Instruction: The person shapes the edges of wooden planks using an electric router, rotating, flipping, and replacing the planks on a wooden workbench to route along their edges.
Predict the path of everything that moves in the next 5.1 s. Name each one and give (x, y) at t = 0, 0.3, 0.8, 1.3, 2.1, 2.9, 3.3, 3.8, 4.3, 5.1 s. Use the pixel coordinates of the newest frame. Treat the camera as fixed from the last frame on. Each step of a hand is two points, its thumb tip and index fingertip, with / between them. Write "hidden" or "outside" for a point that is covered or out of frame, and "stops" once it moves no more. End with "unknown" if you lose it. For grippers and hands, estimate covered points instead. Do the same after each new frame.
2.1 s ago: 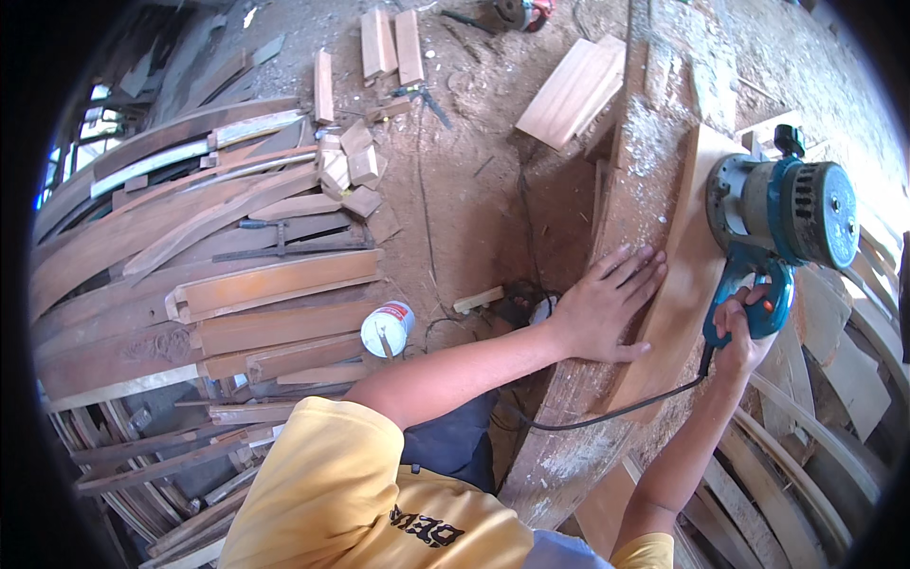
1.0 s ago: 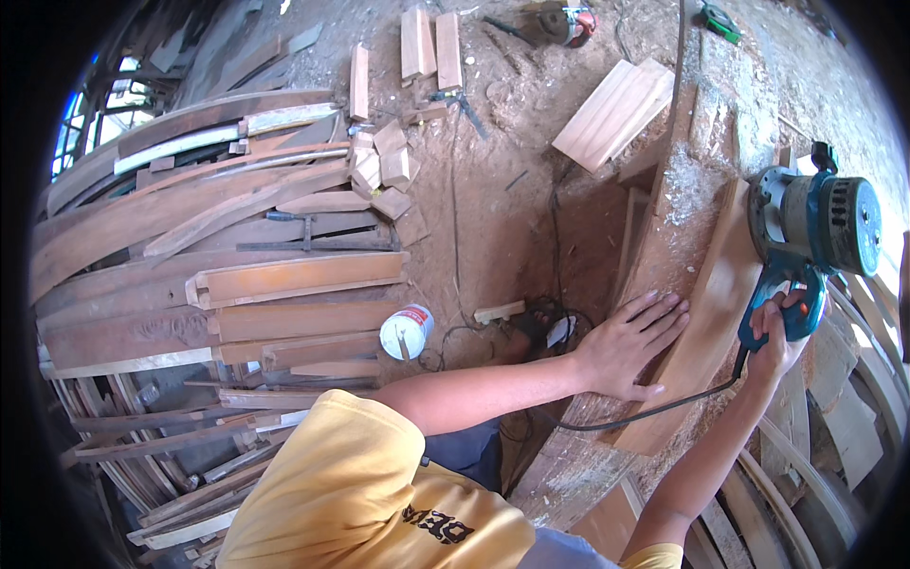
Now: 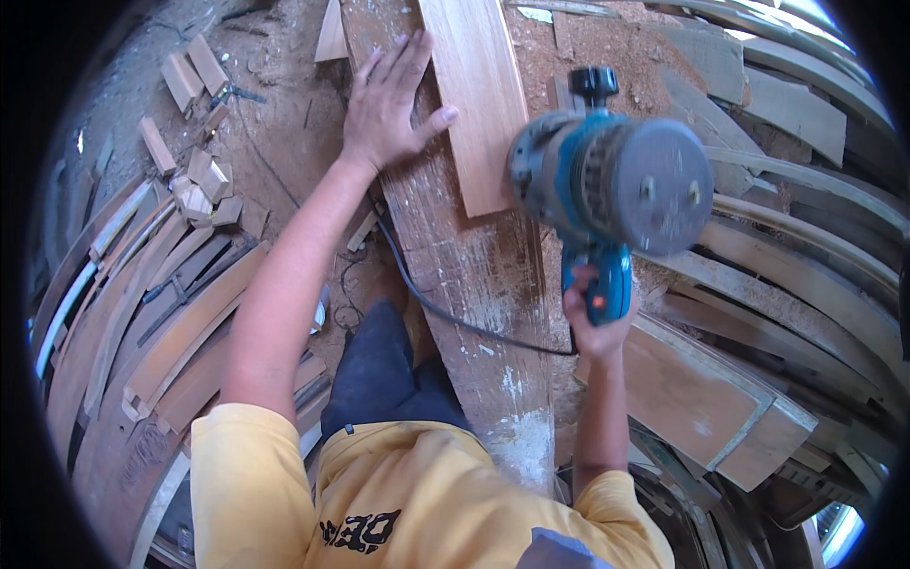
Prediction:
teal and grey electric router: (597, 185) (595, 252) (584, 245) (567, 106) outside (604, 399) (590, 456) (588, 440) (572, 414) (573, 382)
short light-brown wooden plank: (473, 78) (491, 108) (480, 109) (460, 59) (435, 5) (430, 7) (386, 31) (392, 33) (406, 38) (411, 21)
left hand: (458, 115)/(436, 38) (463, 164)/(442, 54) (464, 173)/(441, 61) (455, 136)/(417, 49) (429, 93)/(402, 18) (486, 43)/outside (419, 32)/outside (421, 48)/outside (459, 58)/outside (458, 43)/(402, 18)
right hand: (573, 289)/(580, 267) (561, 346)/(567, 338) (550, 334)/(562, 331) (532, 232)/(542, 227) outside (530, 478)/(555, 457) (520, 516)/(543, 497) (522, 508)/(545, 487) (508, 489)/(530, 467) (503, 467)/(525, 443)

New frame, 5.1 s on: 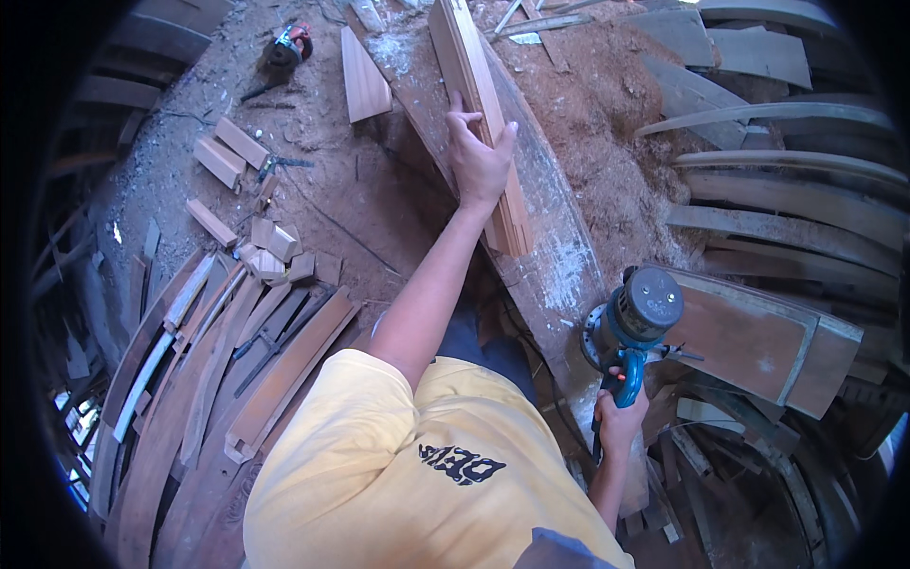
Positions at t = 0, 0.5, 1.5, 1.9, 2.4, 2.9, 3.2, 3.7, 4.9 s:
teal and grey electric router: (634, 320) (633, 318) (658, 309) (649, 219) (628, 204) (615, 170) (582, 109) (485, 15) (659, 334)
short light-brown wooden plank: (482, 117) (475, 124) (513, 128) (534, 129) (534, 138) (524, 129) (515, 119) (499, 94) (515, 100)
left hand: (514, 127)/(476, 116) (509, 137)/(452, 95) (539, 120)/(505, 92) (525, 120)/(477, 97) (514, 130)/(476, 105) (504, 128)/(475, 102) (498, 122)/(470, 98) (490, 112)/(461, 89) (550, 88)/(473, 56)
right hand: (603, 391)/(614, 371) (601, 388)/(613, 367) (638, 389)/(647, 366) (642, 305)/(646, 284) (628, 279)/(634, 278) (616, 251)/(622, 248) (591, 196)/(598, 188) (506, 52)/(505, 41) (632, 400)/(641, 377)

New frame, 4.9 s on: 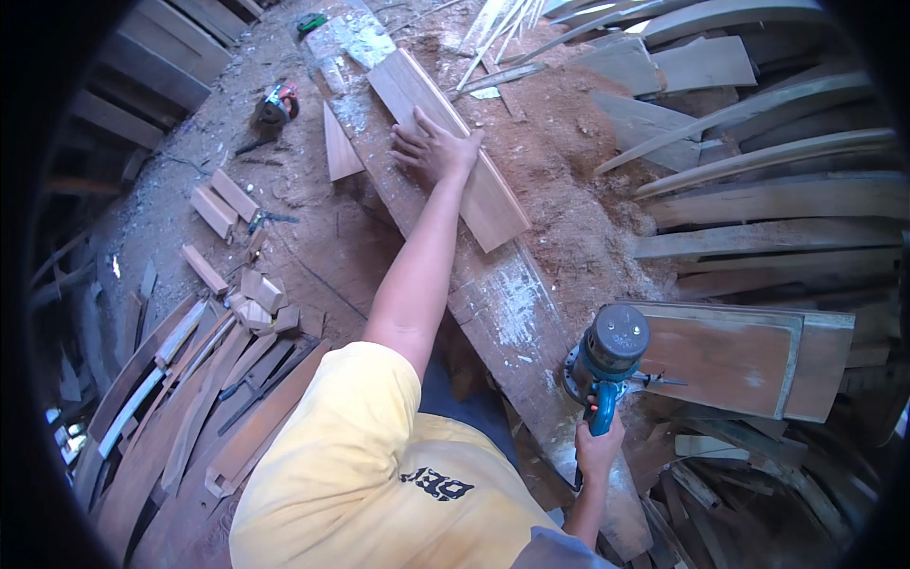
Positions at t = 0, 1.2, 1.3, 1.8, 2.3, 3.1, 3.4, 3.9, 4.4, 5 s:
teal and grey electric router: (606, 356) (604, 375) (604, 375) (592, 307) (552, 177) (550, 191) (548, 187) (540, 179) (526, 160) (512, 140)
short light-brown wooden plank: (449, 147) (465, 195) (466, 195) (428, 123) (460, 132) (457, 138) (454, 136) (449, 135) (442, 131) (437, 127)
left hand: (480, 132)/(411, 111) (499, 211)/(475, 165) (498, 205)/(469, 162) (467, 112)/(428, 83) (447, 139)/(427, 108) (441, 137)/(421, 107) (436, 134)/(406, 111) (431, 135)/(403, 114) stops
right hand: (582, 425)/(591, 401) (579, 439)/(588, 417) (580, 438)/(589, 416) (581, 390)/(589, 366) (556, 262)/(558, 246) (553, 267)/(558, 260) (550, 265)/(555, 253) (540, 258)/(544, 243) (528, 240)/(532, 225) (515, 218)/(518, 205)

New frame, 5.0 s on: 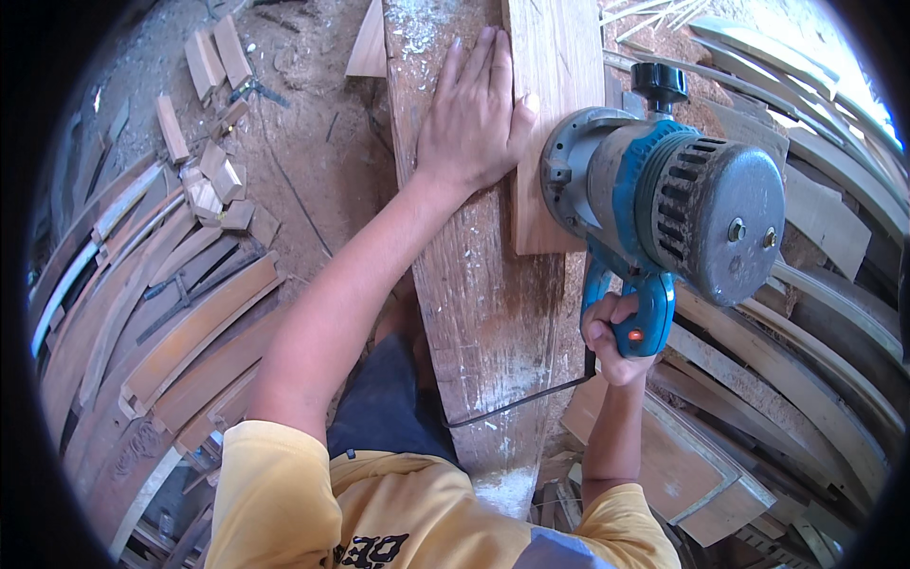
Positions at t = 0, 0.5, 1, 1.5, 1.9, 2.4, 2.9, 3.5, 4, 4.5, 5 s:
teal and grey electric router: (660, 203) (662, 163) (664, 121) (662, 85) (655, 49) (647, 7) outside outside outside outside (725, 156)
short light-brown wooden plank: (555, 97) (550, 75) (546, 52) (546, 44) (541, 32) (537, 22) (533, 12) (534, 11) (533, 2) (560, 28) (581, 93)
left hand: (526, 95)/(497, 34) (528, 92)/(496, 29) (528, 80)/(494, 19) (532, 84)/(496, 21) (523, 82)/(492, 14) (521, 79)/(490, 11) (522, 72)/(488, 10) (520, 72)/(488, 15) (523, 59)/(489, 5) (549, 61)/outside (545, 76)/(516, 9)
right hand: (592, 325)/(611, 316) (596, 296)/(615, 286) (602, 257)/(623, 245) (605, 220)/(628, 204) (607, 180)/(629, 160) (608, 132)/(631, 105) (606, 71)/(628, 45) (600, 7)/outside outside outside (660, 261)/(677, 232)

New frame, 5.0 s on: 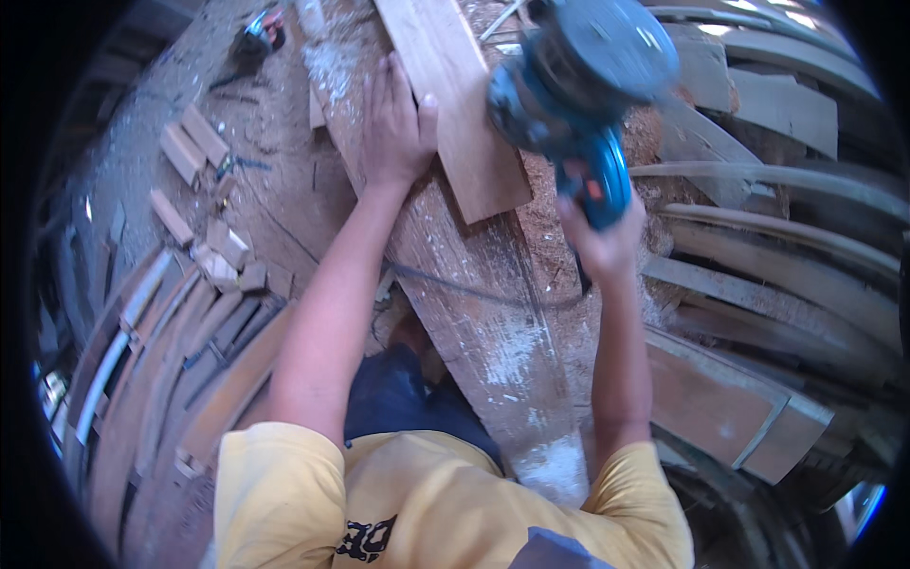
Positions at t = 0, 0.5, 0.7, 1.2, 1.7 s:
teal and grey electric router: (580, 88) (582, 241) (581, 246) (575, 216) (570, 189)
short light-brown wooden plank: (458, 97) (459, 133) (464, 132) (450, 127) (448, 127)
left hand: (424, 98)/(386, 58) (424, 126)/(394, 81) (431, 127)/(399, 82) (420, 125)/(384, 87) (413, 142)/(392, 98)
right hand: (557, 199)/(570, 170) (568, 345)/(570, 329) (563, 346)/(567, 340) (546, 321)/(556, 313) (536, 303)/(548, 287)

